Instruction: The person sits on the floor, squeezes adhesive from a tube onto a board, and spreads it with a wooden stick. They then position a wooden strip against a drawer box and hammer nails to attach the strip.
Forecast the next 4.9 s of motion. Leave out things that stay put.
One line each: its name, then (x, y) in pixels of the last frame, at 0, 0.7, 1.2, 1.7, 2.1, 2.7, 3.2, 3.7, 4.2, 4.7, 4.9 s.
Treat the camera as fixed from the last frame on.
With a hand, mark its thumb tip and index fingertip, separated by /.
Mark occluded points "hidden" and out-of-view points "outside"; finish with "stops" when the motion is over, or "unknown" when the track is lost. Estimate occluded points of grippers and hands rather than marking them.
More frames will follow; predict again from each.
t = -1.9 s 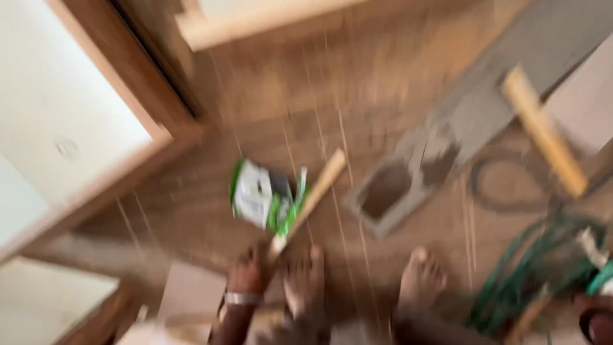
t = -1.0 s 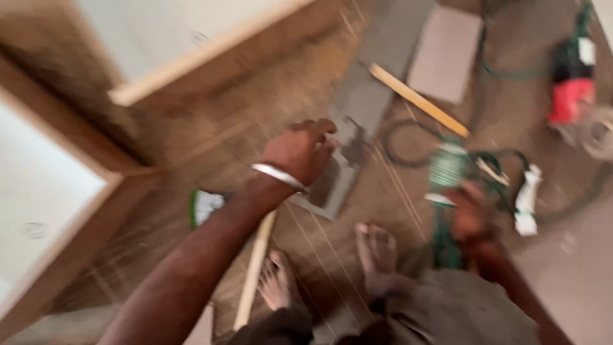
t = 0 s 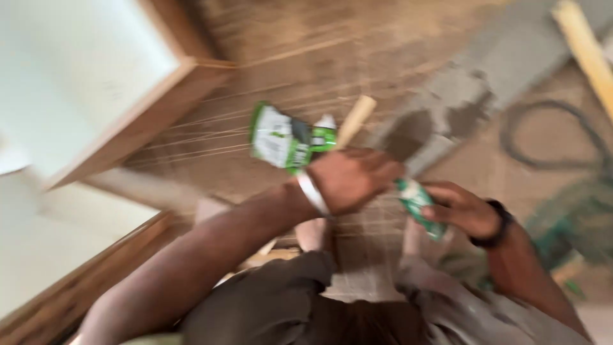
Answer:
green adhesive tube: (419, 204) (417, 208) (416, 203) (429, 193) (418, 188) (419, 183) (435, 170) (439, 162) (436, 164) (439, 165) (444, 165)
left hand: (386, 187)/(396, 172) (396, 186)/(384, 182) (395, 176)/(381, 178) (403, 172)/(388, 187) (398, 168)/(383, 182) (400, 162)/(387, 178) (393, 155)/(383, 160) (368, 182)/(363, 183) (353, 201)/(364, 178) (360, 190)/(364, 175) (360, 191)/(366, 175)
right hand: (425, 210)/(416, 213) (412, 203)/(411, 207) (408, 199)/(407, 203) (420, 196)/(417, 192) (415, 193)/(414, 189) (409, 187)/(411, 181) (424, 168)/(433, 157) (434, 158)/(440, 152) (431, 159)/(438, 153) (434, 160)/(441, 155) (438, 160)/(444, 157)

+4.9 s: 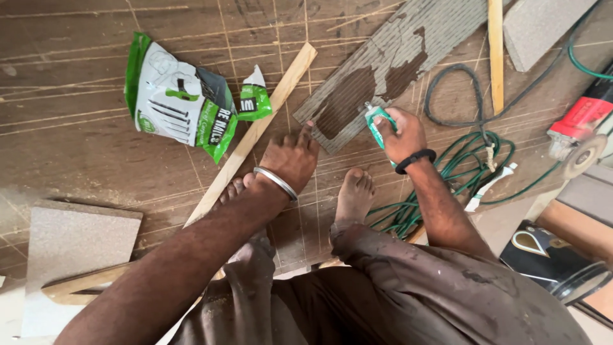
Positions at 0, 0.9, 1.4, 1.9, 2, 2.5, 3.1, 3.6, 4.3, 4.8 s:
green adhesive tube: (380, 125) (378, 124) (377, 123) (377, 125) (376, 125) (372, 121) (377, 129) (377, 124) (384, 132) (416, 137)
right hand: (377, 119)/(379, 117) (376, 120)/(379, 111) (374, 117)/(377, 114) (374, 119)/(376, 117) (373, 119)/(376, 116) (371, 118)/(378, 117) (363, 136)/(383, 117) (371, 134)/(383, 110) (370, 143)/(384, 119) (401, 138)/(424, 120)

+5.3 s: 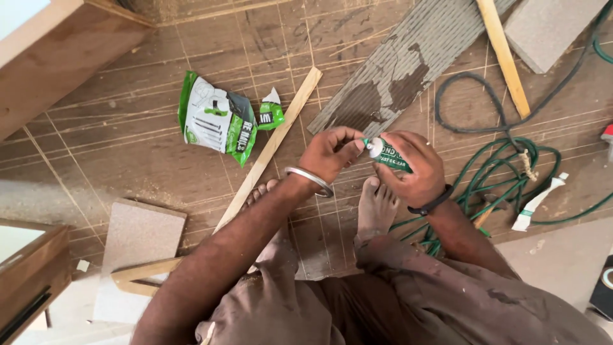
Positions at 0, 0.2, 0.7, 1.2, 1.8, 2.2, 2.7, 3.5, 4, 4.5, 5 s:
green adhesive tube: (391, 156) (390, 152) (414, 149) (410, 146) (406, 136) (401, 137) (401, 142) (391, 140) (390, 148) (396, 152) (418, 150)
left hand: (363, 144)/(365, 142) (362, 146)/(361, 144) (366, 140)/(364, 132) (366, 130)/(346, 144) (358, 140)/(350, 145) (351, 133)/(339, 154) (348, 137)/(340, 146) (336, 137)/(323, 160) (345, 151)/(339, 151) (344, 138)/(331, 146) (343, 137)/(329, 147)
right hand: (381, 162)/(387, 133) (381, 161)/(386, 131) (374, 163)/(382, 131) (382, 165)/(388, 131) (379, 159)/(383, 128) (374, 162)/(379, 133) (371, 163)/(378, 133) (364, 165)/(367, 136) (365, 172)/(368, 141) (365, 172)/(366, 140) (372, 167)/(377, 134)

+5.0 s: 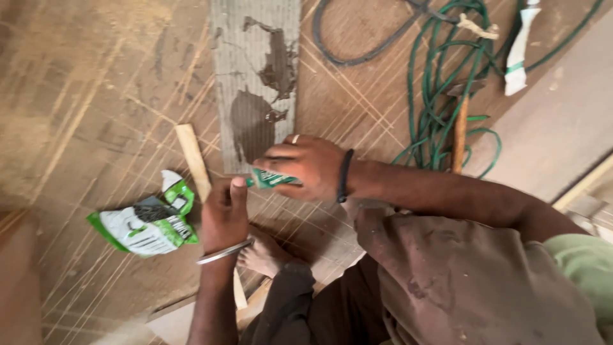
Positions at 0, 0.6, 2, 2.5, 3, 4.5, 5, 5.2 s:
green adhesive tube: (273, 178) (286, 180) outside stops
white adhesive tube: (520, 50) (520, 50) (553, 30) (402, 82) (324, 178) (314, 137) (307, 125) (307, 128)
left hand: (240, 181)/(242, 194) (255, 181)/(252, 195) (298, 184)/(289, 176) (281, 181)/(277, 172) (285, 201)/(276, 195) (242, 194)/(258, 207) (257, 199)/(272, 207) (258, 201)/(273, 210)
right hand: (278, 192)/(256, 164) (293, 192)/(269, 166) (508, 30)/(515, 33) (411, 84)/(400, 85) (315, 194)/(308, 184) (311, 146)/(308, 143) (298, 126)/(309, 121) (296, 129)/(309, 123)

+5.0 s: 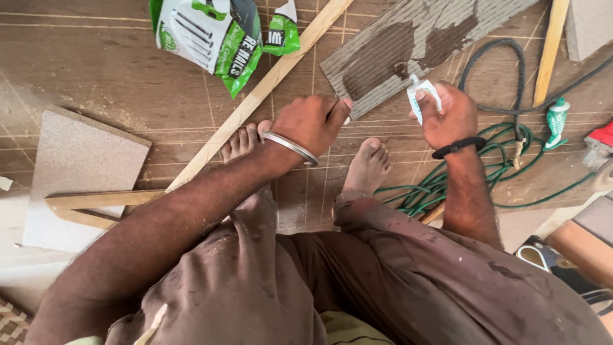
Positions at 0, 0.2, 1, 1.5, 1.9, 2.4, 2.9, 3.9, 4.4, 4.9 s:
white adhesive tube: (423, 99) (420, 100) (413, 94) (411, 93) (414, 93) (414, 100) (417, 101) (412, 88) (414, 88) (411, 83)
left hand: (350, 103)/(335, 123) (349, 105)/(332, 127) (350, 112)/(330, 131) (350, 114)/(331, 130) (353, 114)/(332, 131) (353, 114)/(332, 131) (352, 112)/(334, 129) (357, 116)/(339, 122) (351, 97)/(347, 83) (381, 77)/(381, 68)
right hand: (418, 91)/(417, 98) (415, 92)/(416, 100) (408, 86)/(407, 91) (404, 82)/(408, 93) (408, 85)/(408, 90) (410, 87)/(417, 88) (396, 98)/(425, 84) (404, 96)/(420, 74) (397, 98)/(413, 63) (388, 102)/(414, 56)

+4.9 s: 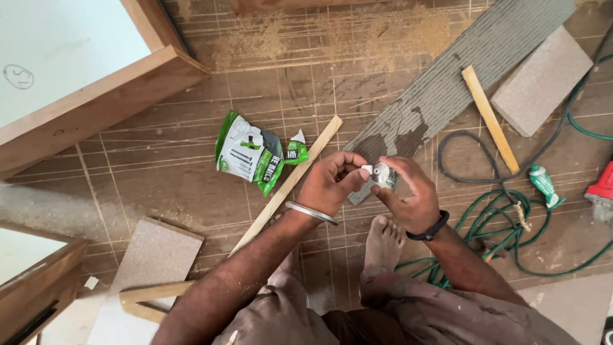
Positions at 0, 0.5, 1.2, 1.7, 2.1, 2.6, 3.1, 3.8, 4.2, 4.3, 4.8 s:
white adhesive tube: (385, 176) (386, 181) (384, 186) (378, 188) (373, 188) (365, 195) (510, 178) (556, 197) stops
short yellowish wooden stick: (490, 120) (490, 120) (490, 120) (490, 120) (490, 120) (490, 120) (490, 120) (509, 112) (537, 149) (492, 186) (537, 180)
left hand: (365, 174)/(365, 168) (366, 176)/(361, 171) (357, 170)/(347, 170) (353, 172)/(340, 180) (354, 171)/(344, 178) (348, 182)/(336, 188) (341, 185)/(338, 173) (325, 186)/(312, 178) (330, 184)/(321, 177) (334, 185)/(325, 178) (337, 186)/(327, 177)
right hand: (375, 189)/(384, 159) (375, 190)/(381, 159) (371, 196)/(376, 161) (366, 198)/(369, 164) (370, 194)/(370, 168) (370, 199)/(364, 189) (507, 182)/(523, 172) (496, 118)/(510, 110) (526, 150)/(551, 129) (506, 169)/(505, 149) (486, 183)/(469, 187)

